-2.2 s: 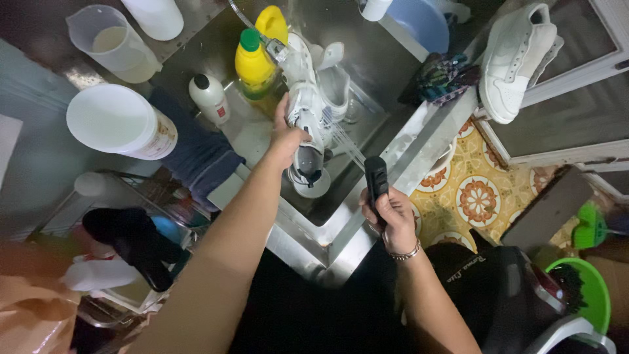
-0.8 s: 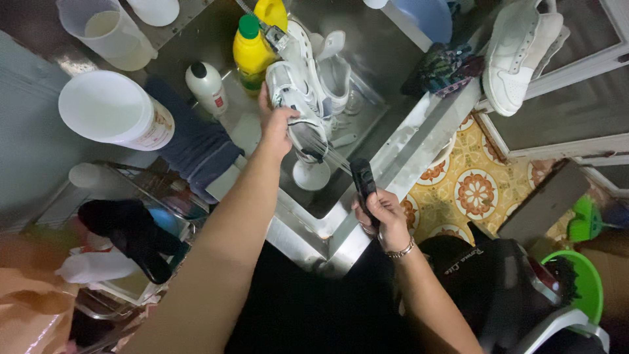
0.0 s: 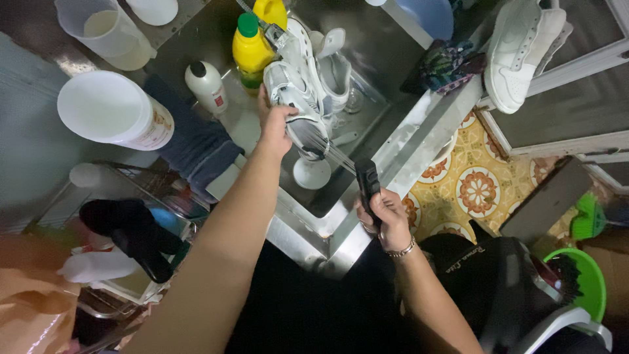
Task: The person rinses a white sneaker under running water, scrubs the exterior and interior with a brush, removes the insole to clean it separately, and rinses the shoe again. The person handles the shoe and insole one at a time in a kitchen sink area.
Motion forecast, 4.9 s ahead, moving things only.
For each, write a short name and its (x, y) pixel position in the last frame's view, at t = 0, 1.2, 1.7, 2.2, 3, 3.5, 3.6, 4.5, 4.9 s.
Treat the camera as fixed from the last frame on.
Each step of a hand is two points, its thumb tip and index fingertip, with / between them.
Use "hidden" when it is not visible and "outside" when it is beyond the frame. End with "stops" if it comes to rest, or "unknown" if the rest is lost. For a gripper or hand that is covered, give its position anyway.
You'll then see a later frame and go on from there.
white and grey running sneaker: (296, 110) (298, 120) (299, 121) (305, 125) (310, 131) (309, 131) (309, 129) (294, 97) (286, 92)
black spray nozzle: (369, 187) (363, 190) (365, 186) (367, 184) (364, 183) (362, 181) (365, 181) (372, 183) (384, 179)
left hand: (294, 112)/(266, 82) (284, 108)/(275, 105) (293, 107)/(291, 98) (290, 107)/(301, 103) (297, 109)/(308, 111) (299, 109)/(310, 109) (298, 111)/(285, 98) (301, 101)/(258, 72) (295, 101)/(253, 79)
right hand: (376, 194)/(358, 205) (371, 196)/(355, 206) (372, 195)/(357, 204) (374, 191)/(357, 202) (370, 190)/(356, 201) (369, 191)/(354, 202) (372, 191)/(355, 201) (381, 192)/(360, 201) (392, 184)/(372, 197)

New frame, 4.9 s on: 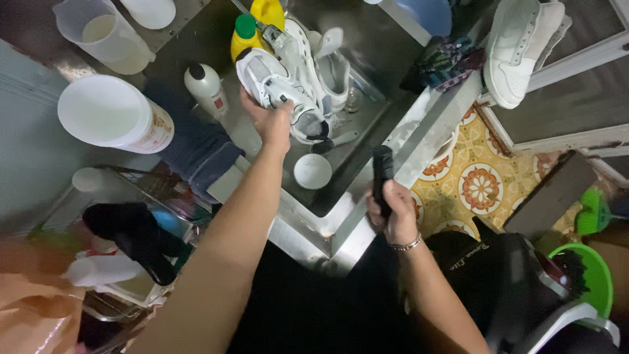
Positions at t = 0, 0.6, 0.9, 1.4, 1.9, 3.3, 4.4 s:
white and grey running sneaker: (281, 94) (282, 88) (305, 94) (317, 110) (317, 106) (300, 124) (301, 107)
black spray nozzle: (382, 177) (423, 207) hidden hidden hidden hidden hidden
left hand: (291, 104)/(247, 83) (288, 105)/(256, 79) (310, 113)/(300, 102) (315, 114)/(291, 81) (306, 121)/(302, 93) (292, 120)/(288, 113) (283, 71)/(292, 71)
right hand: (391, 182)/(371, 196) (427, 195)/(420, 199) (445, 178)/(466, 181) (315, 123)/(318, 102) (309, 126)/(316, 102) (308, 89)/(334, 80) (300, 72)/(311, 72)

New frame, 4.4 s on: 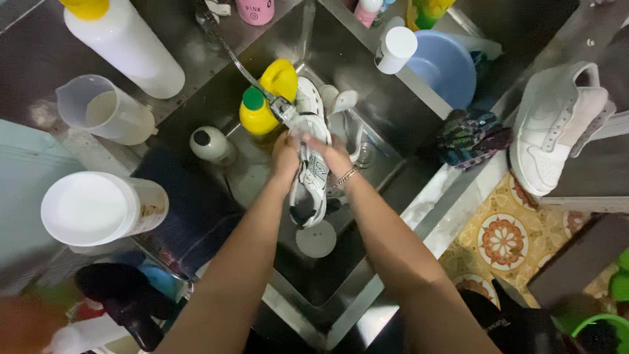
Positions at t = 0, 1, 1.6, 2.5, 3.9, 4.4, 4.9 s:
white and grey running sneaker: (310, 169) (315, 157) (330, 164) (524, 313) (467, 205) (445, 200) (445, 200)
left hand: (293, 134)/(303, 132) (303, 138)/(304, 130) (313, 163)/(314, 157) (427, 304)/(424, 235) unknown
right hand: (310, 139)/(321, 134) (322, 126)/(326, 123) (326, 168)/(345, 146) (536, 352)/(526, 335) (454, 216)/(465, 215) (462, 228)/(462, 229) (503, 219)/(490, 210)

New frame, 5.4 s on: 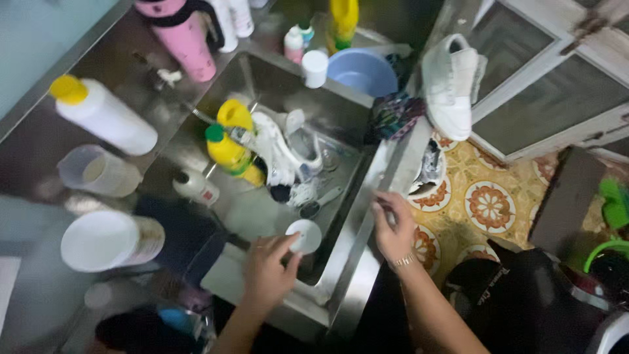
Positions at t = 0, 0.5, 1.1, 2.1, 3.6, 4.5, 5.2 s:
white leather laceless sneaker: (303, 144) (303, 144) (294, 115) (289, 142) (273, 189) (199, 155) (208, 143)
left hand: (299, 254)/(297, 234) (261, 246)/(259, 239) (259, 243)/(257, 237) (300, 191)/(269, 174) (259, 202)/(281, 196) (222, 196)/(242, 177) (231, 189)/(247, 175)
right hand: (376, 204)/(374, 193) (267, 141)/(263, 140) (292, 140)/(303, 140) (329, 147)/(325, 148) (308, 156)/(305, 135) (294, 179)/(296, 173) (263, 165)/(266, 161)

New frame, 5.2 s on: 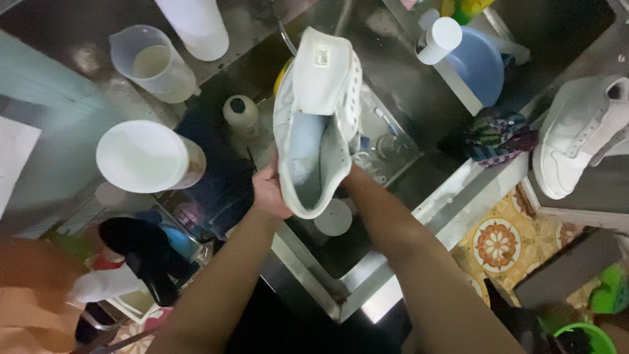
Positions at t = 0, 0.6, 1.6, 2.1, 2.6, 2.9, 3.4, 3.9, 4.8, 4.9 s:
white leather laceless sneaker: (316, 123) (320, 138) (324, 147) (317, 168) (320, 157) (335, 180) (335, 183) (340, 182) (342, 184) (336, 181)
black scrubbing brush: hidden (461, 144) (322, 136) (225, 130) (339, 219) (349, 206) (347, 223) (344, 220) (346, 234) (344, 231)
left hand: (277, 155)/(298, 146) (274, 153)/(310, 147) (293, 167)/(318, 161) (282, 162)/(312, 158) (280, 159)/(317, 157) (301, 166)/(331, 168) (310, 168)/(338, 168) (313, 166)/(342, 175) stops
right hand: (311, 136)/(313, 132) (447, 137)/(447, 134) (166, 169)/(168, 165) (260, 159)/(248, 145) (362, 247)/(362, 220) (344, 217)/(343, 200) (351, 232)/(352, 219) (352, 224)/(350, 212) (353, 241)/(350, 240) (356, 242)/(352, 238)

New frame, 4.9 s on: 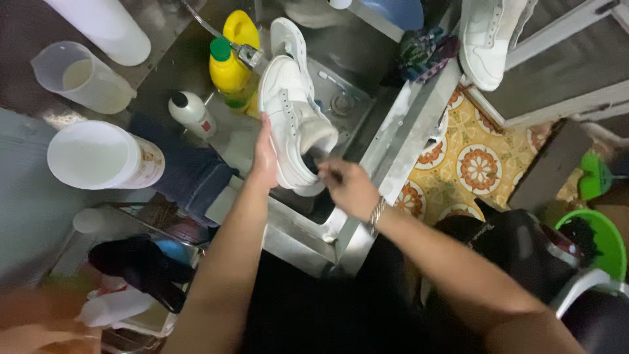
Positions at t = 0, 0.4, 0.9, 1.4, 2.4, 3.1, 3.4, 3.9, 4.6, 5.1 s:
white leather laceless sneaker: (295, 123) (306, 131) (298, 131) (303, 131) (312, 134) (297, 128) (296, 129) (310, 132) (317, 136) (305, 132)
black scrubbing brush: (316, 162) (326, 135) (320, 163) (327, 168) (324, 165) (315, 163) (314, 161) (329, 145) (328, 158) (321, 167)
left hand: (271, 118)/(301, 118) (274, 119)/(299, 116) (277, 123)/(305, 122) (279, 120)/(306, 121) (285, 123)/(304, 120) (273, 122)/(299, 120) (272, 123)/(300, 123) (284, 122)/(309, 122) (289, 126)/(307, 122) (283, 121)/(309, 124)
right hand: (327, 166)/(322, 164) (334, 159)/(329, 149) (331, 163)/(326, 151) (340, 176)/(336, 167) (325, 160)/(325, 154) (324, 164)/(322, 157) (328, 167)/(322, 157) (339, 165)/(336, 156) (334, 166)/(329, 153) (331, 169)/(328, 163)

